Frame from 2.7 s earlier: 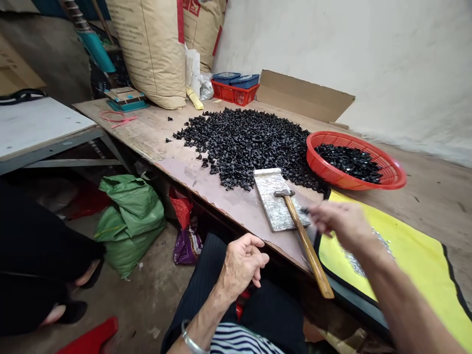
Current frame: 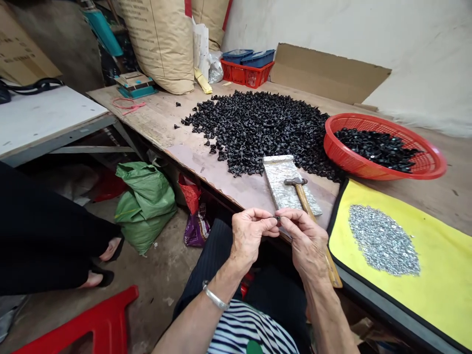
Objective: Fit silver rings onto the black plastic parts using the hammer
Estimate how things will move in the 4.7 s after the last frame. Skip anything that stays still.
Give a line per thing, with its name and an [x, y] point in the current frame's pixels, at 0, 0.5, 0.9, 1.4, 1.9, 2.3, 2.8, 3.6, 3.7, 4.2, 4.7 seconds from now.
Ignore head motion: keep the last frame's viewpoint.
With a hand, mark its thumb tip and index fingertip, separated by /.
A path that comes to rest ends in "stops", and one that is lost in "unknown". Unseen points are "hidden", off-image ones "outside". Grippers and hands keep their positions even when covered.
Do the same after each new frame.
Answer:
wooden-handled hammer: [308, 212] [308, 212] [308, 212] [308, 212] [308, 212] [314, 216] [322, 219] [327, 214] [312, 215] [321, 215] [332, 216]
small black plastic part: [277, 219] [279, 220] [276, 220] [276, 222] [290, 219] [277, 200] stops
left hand: [282, 218]/[273, 217] [283, 224]/[277, 219] [281, 225]/[277, 221] [284, 226]/[277, 223] [293, 219]/[284, 217] [279, 200]/[274, 198] stops
right hand: [284, 217]/[283, 215] [286, 220]/[285, 221] [280, 219]/[283, 217] [281, 222]/[284, 222] [299, 217]/[300, 216] [306, 222]/[314, 220] [313, 226]/[318, 237] [318, 229]/[318, 222] [314, 229]/[313, 227] [321, 228]/[319, 220] [319, 231]/[318, 220]

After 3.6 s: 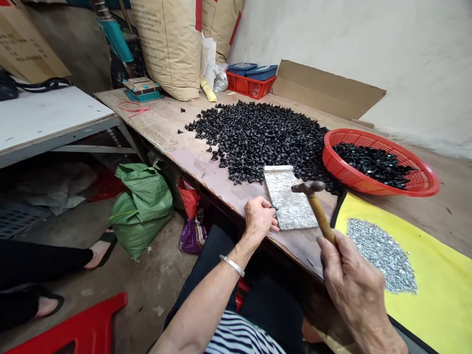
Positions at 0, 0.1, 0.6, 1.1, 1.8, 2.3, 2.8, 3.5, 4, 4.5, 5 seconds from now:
wooden-handled hammer: [326, 228] [311, 228] [321, 229] [332, 230] [315, 235] [308, 232] [307, 223] [313, 236] stops
small black plastic part: [274, 208] [275, 209] [275, 209] [275, 209] [275, 209] [275, 208] [272, 237] [270, 249] [271, 252] hidden hidden
left hand: [275, 212]/[273, 208] [275, 212]/[273, 209] [275, 212]/[273, 208] [277, 212]/[273, 209] [276, 212]/[273, 210] [275, 212]/[273, 210] [273, 241]/[268, 240] [270, 247]/[263, 245] [273, 255]/[268, 254] [254, 229]/[251, 231] [235, 183]/[236, 175]
right hand: [317, 242]/[316, 234] [312, 242]/[311, 239] [319, 241]/[318, 233] [317, 244]/[316, 232] [309, 247]/[310, 236] [302, 241]/[303, 234] [300, 234]/[296, 233] [278, 257]/[274, 249] [272, 251]/[279, 266] [387, 190]/[390, 197] [372, 248]/[373, 259]

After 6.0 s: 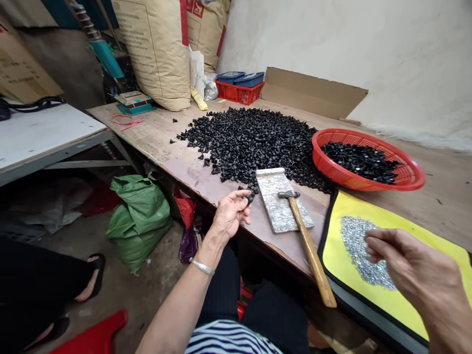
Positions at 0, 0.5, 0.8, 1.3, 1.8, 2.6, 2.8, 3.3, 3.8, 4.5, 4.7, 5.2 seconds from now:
wooden-handled hammer: [307, 238] [307, 238] [307, 238] [307, 238] [307, 238] [307, 238] [307, 238] [304, 241] [305, 232] [300, 230] [318, 228] [291, 233]
small black plastic part: [250, 199] [252, 213] [257, 220] [268, 232] [266, 236] [267, 239] [275, 234] [267, 213] stops
left hand: [251, 199]/[249, 193] [253, 209]/[249, 208] [256, 214]/[249, 213] [269, 232]/[263, 228] [270, 240]/[263, 238] [270, 242]/[267, 241] [276, 236]/[270, 236] [271, 212]/[264, 211] [270, 214]/[266, 213] stops
right hand: [368, 237]/[363, 238] [285, 228]/[286, 230] [277, 235]/[278, 238] [277, 234]/[278, 235] [270, 235]/[271, 232] [269, 237]/[273, 238] [280, 233]/[281, 229] [295, 231]/[302, 232] [302, 244]/[304, 246] [303, 249]/[302, 244] [312, 249]/[315, 234] [303, 250]/[304, 243]

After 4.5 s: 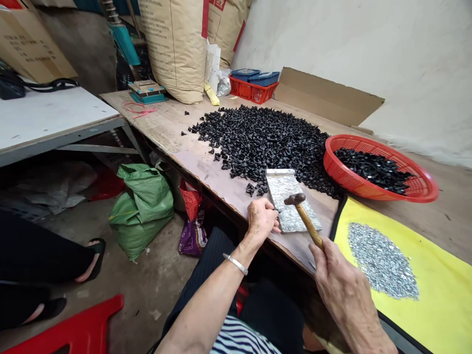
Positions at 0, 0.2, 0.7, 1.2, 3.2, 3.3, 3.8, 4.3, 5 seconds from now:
wooden-handled hammer: [312, 231] [333, 229] [301, 233] [314, 231] [314, 241] stops
left hand: [278, 214]/[276, 212] [276, 214]/[276, 212] [277, 214]/[275, 213] [277, 214]/[275, 213] [262, 223]/[260, 226] [252, 212]/[250, 214] [264, 195]/[262, 192] [266, 191]/[262, 194] [277, 231]/[273, 229]
right hand: [315, 249]/[312, 244] [325, 249]/[328, 235] [314, 250]/[314, 244] [310, 250]/[312, 240] [376, 208]/[379, 212] [373, 231]/[376, 233] [376, 255]/[383, 262] [390, 249]/[390, 253] [280, 231]/[283, 228]

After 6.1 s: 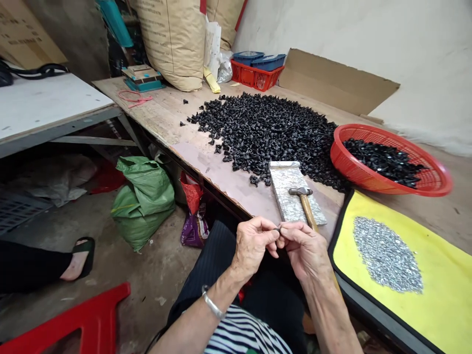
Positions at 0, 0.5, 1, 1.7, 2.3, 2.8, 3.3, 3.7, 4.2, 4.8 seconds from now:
wooden-handled hammer: [312, 222] [314, 225] [324, 238] [325, 227] [306, 224] [331, 221] [320, 223] [318, 218] [313, 218] [311, 220]
small black plastic part: [279, 228] [278, 210] [283, 203] [280, 203] stops
left hand: [282, 231]/[279, 233] [281, 210]/[275, 211] [287, 204]/[281, 204] [278, 204]/[278, 204] stops
right hand: [282, 229]/[286, 227] [308, 222]/[312, 219] [312, 229]/[312, 233] [321, 237]/[319, 232] [314, 239]/[314, 239] [323, 236]/[326, 227] [317, 238]/[315, 236] [319, 236]/[318, 222] [311, 237]/[313, 222] [313, 234]/[316, 223]

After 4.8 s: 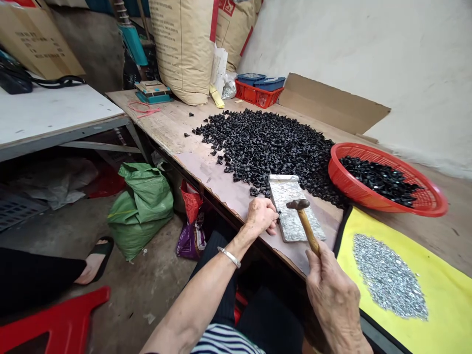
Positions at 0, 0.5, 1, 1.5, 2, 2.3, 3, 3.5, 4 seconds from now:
wooden-handled hammer: [310, 235] [317, 241] [313, 223] [313, 223] [313, 223] [313, 223] [313, 223] [313, 223] [322, 250]
small black plastic part: [279, 213] [256, 190] [256, 207] [253, 213] [279, 229] [285, 234] [284, 239] [293, 243] [283, 220]
left hand: [279, 216]/[277, 214] [253, 187]/[249, 188] [258, 205]/[252, 206] [257, 215]/[250, 214] [280, 232]/[276, 231] [285, 239]/[281, 237] [288, 241]/[283, 241] [298, 243]/[291, 243] [289, 222]/[280, 220]
right hand: [312, 250]/[315, 239] [311, 242]/[310, 236] [276, 204]/[274, 208] [273, 208]/[271, 209] [286, 226]/[285, 233] [289, 230]/[289, 236] [287, 239]/[290, 241] [295, 239]/[297, 244] [306, 245]/[317, 252]

